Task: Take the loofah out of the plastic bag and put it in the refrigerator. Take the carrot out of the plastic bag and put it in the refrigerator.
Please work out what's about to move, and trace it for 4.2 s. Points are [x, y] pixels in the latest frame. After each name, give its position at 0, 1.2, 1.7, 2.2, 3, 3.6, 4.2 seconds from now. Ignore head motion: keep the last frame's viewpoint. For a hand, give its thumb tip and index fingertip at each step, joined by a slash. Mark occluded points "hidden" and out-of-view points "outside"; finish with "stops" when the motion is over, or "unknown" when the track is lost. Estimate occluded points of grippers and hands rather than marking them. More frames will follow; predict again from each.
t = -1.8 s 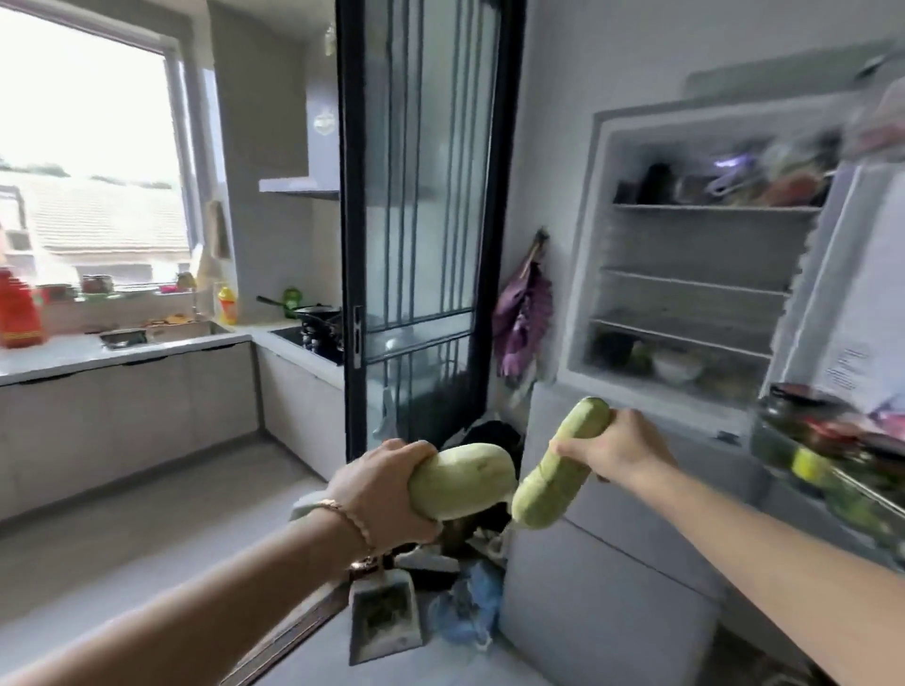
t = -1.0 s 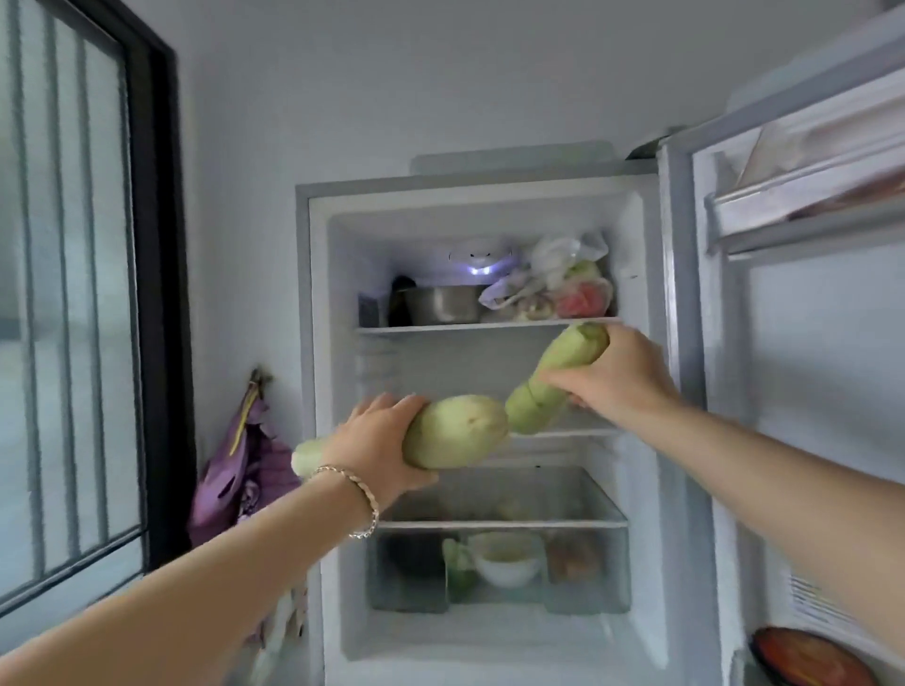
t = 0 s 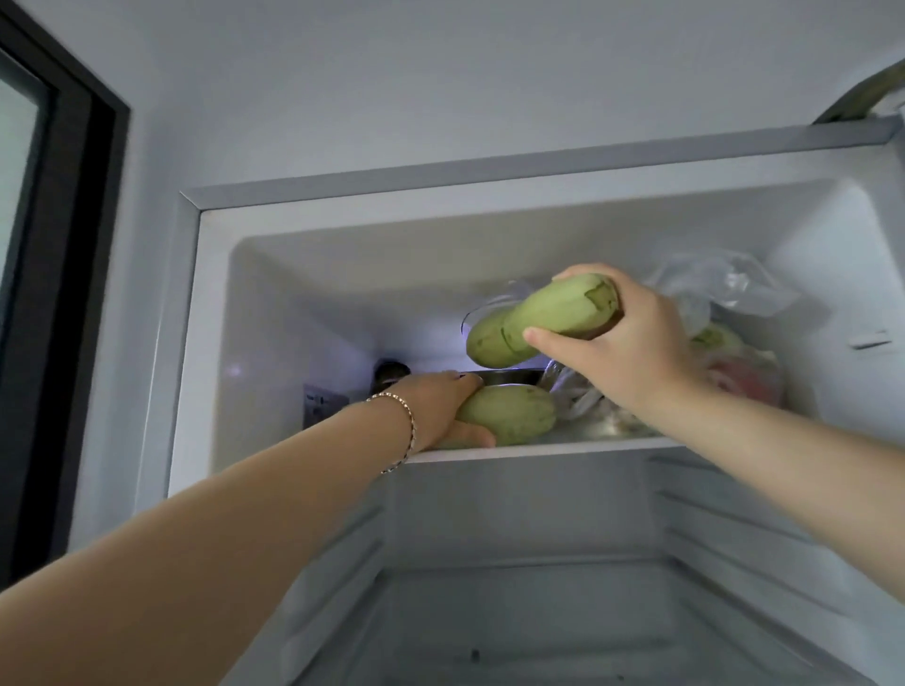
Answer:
pale green loofah: [488, 414] [485, 439] hidden hidden hidden hidden hidden
green loofah with a dark ring mark: [540, 320] [450, 399] [458, 423] [446, 424] hidden hidden hidden
left hand: [499, 435]/[485, 381] [381, 370]/[400, 392] [422, 360]/[409, 391] [427, 384]/[406, 367] unknown
right hand: [526, 332]/[552, 287] [462, 398]/[475, 374] [483, 413]/[478, 376] [450, 427]/[476, 361] unknown

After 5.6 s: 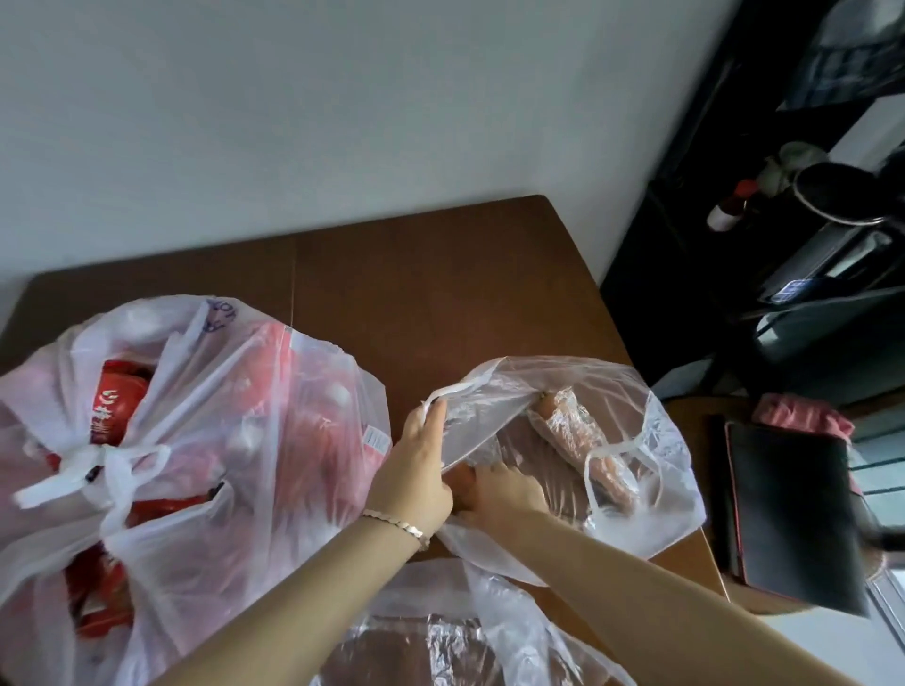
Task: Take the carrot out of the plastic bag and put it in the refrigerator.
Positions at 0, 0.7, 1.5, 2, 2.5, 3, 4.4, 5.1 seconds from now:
bare orange carrot: [461, 485] [490, 450] [485, 462] [434, 363] [457, 307] hidden hidden hidden
plastic-wrapped carrot: [587, 447] [587, 447] [572, 434] [709, 358] [784, 402] hidden hidden hidden
clear plastic bag with white handles: [573, 453] [620, 452] [554, 499] [484, 377] [503, 394] stops
left hand: [429, 470]/[440, 386] [539, 441]/[505, 405] [513, 409]/[489, 419] [490, 307]/[434, 321] [524, 213]/[506, 222] unknown
right hand: [446, 513]/[459, 481] [472, 489]/[480, 445] [527, 440]/[540, 400] [622, 366]/[691, 322] [657, 383]/[758, 318] unknown

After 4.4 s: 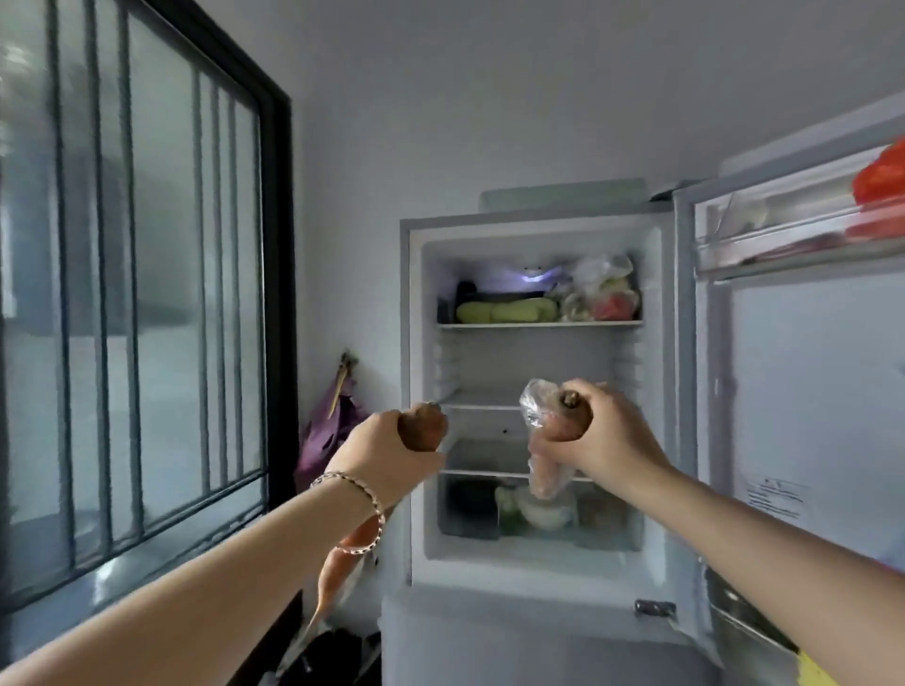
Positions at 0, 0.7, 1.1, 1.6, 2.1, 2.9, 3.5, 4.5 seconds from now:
bare orange carrot: [371, 512] [444, 356] [425, 344] [442, 325] [516, 273] [495, 296] [501, 301] hidden
plastic-wrapped carrot: [553, 436] [487, 279] [442, 306] [455, 313] [455, 313] [455, 313] [455, 313] hidden
left hand: [438, 455]/[420, 447] [461, 329]/[449, 334] [438, 316]/[430, 318] [455, 295]/[443, 297] [461, 301]/[456, 283] [451, 313]/[456, 301] [428, 362]/[428, 365] unknown
right hand: [526, 445]/[546, 400] [479, 285]/[491, 260] [446, 312]/[435, 291] [454, 317]/[446, 293] [508, 288]/[516, 267] [501, 290]/[502, 302] [465, 361]/[461, 365] unknown

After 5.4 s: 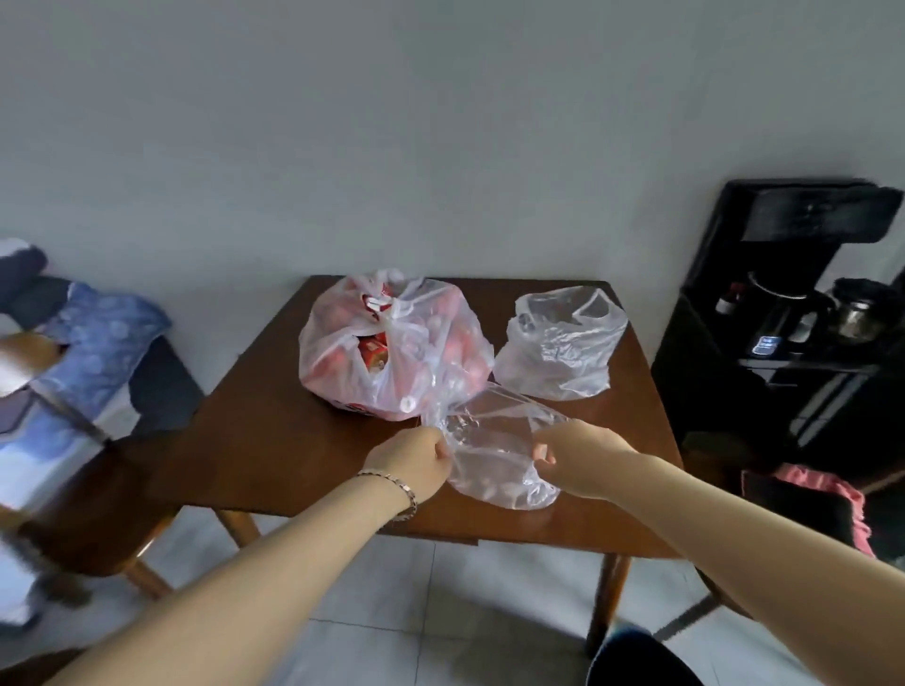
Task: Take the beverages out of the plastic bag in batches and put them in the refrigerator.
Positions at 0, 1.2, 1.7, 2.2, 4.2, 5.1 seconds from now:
large white plastic bag of drinks: [393, 347] [364, 302] [365, 295] [364, 295] [351, 293] [351, 293]
red juice bottle: hidden hidden hidden hidden [393, 329] [349, 314]
red juice bottle: hidden hidden hidden hidden [329, 359] [302, 326]
left hand: [446, 447]/[448, 458] [383, 301]/[392, 300] [388, 305]/[372, 312] [381, 300]/[378, 293] [347, 336]/[350, 335] [348, 296]/[338, 297]
right hand: [534, 453]/[526, 454] [392, 309]/[405, 316] [405, 312]/[401, 310] [376, 323]/[386, 309] [378, 340]/[396, 316] [352, 342]/[362, 287]

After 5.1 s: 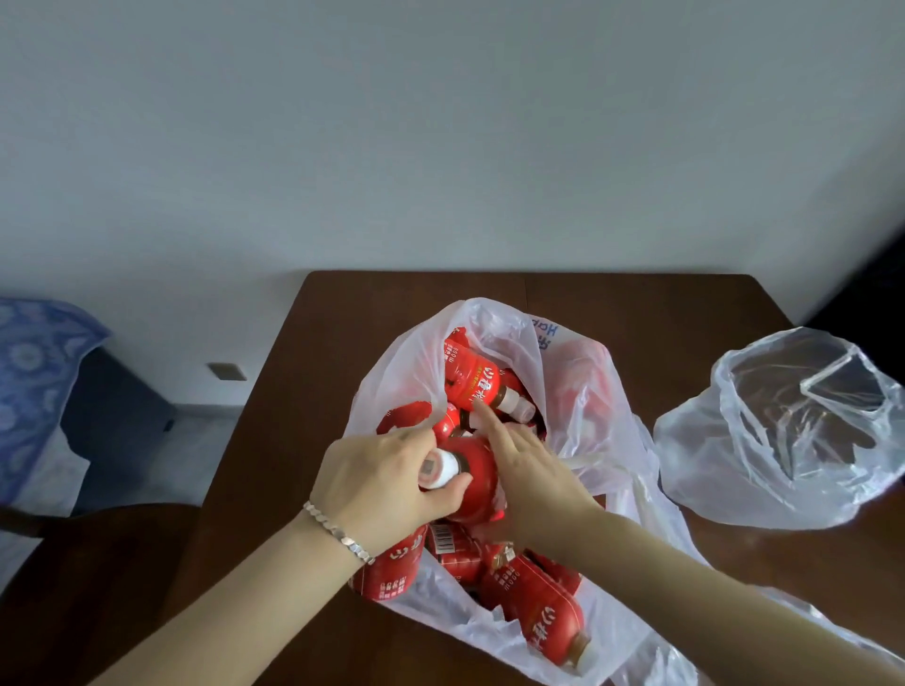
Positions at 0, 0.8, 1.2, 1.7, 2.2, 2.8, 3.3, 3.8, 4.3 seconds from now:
red juice bottle: hidden [522, 448] [825, 553] hidden hidden hidden hidden hidden hidden
red juice bottle: [470, 478] [448, 366] [634, 455] hidden hidden hidden hidden hidden hidden
red juice bottle: [390, 554] [371, 493] [480, 535] hidden hidden hidden hidden hidden hidden
left hand: [481, 468]/[441, 441] [447, 360]/[390, 380] [704, 465]/[613, 408] unknown
right hand: [471, 520]/[472, 395] [494, 412]/[529, 387] [777, 486]/[849, 484] unknown

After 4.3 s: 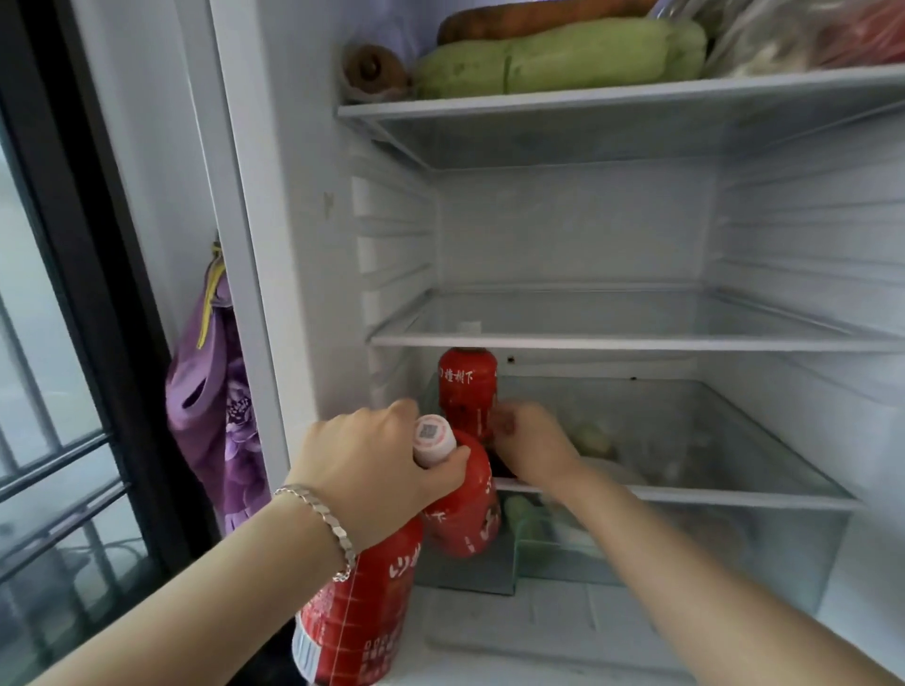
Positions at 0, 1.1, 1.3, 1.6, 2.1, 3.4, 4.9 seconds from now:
red juice bottle: [468, 393] [461, 374] [459, 369] [464, 378] [453, 362] [455, 354] hidden
red juice bottle: [458, 495] [527, 397] [523, 396] [518, 394] [498, 364] [501, 353] hidden
red juice bottle: [359, 601] [497, 480] [573, 445] [593, 416] [548, 363] [552, 352] hidden
left hand: [478, 436]/[413, 443] [484, 331]/[474, 367] [560, 321]/[539, 354] [537, 416]/[448, 368] [508, 402]/[458, 365] [500, 418]/[485, 415] unknown
right hand: [492, 433]/[478, 432] [461, 528]/[478, 405] [505, 480]/[566, 402] [538, 438]/[603, 388] [550, 389]/[578, 380] [544, 431]/[527, 437] unknown

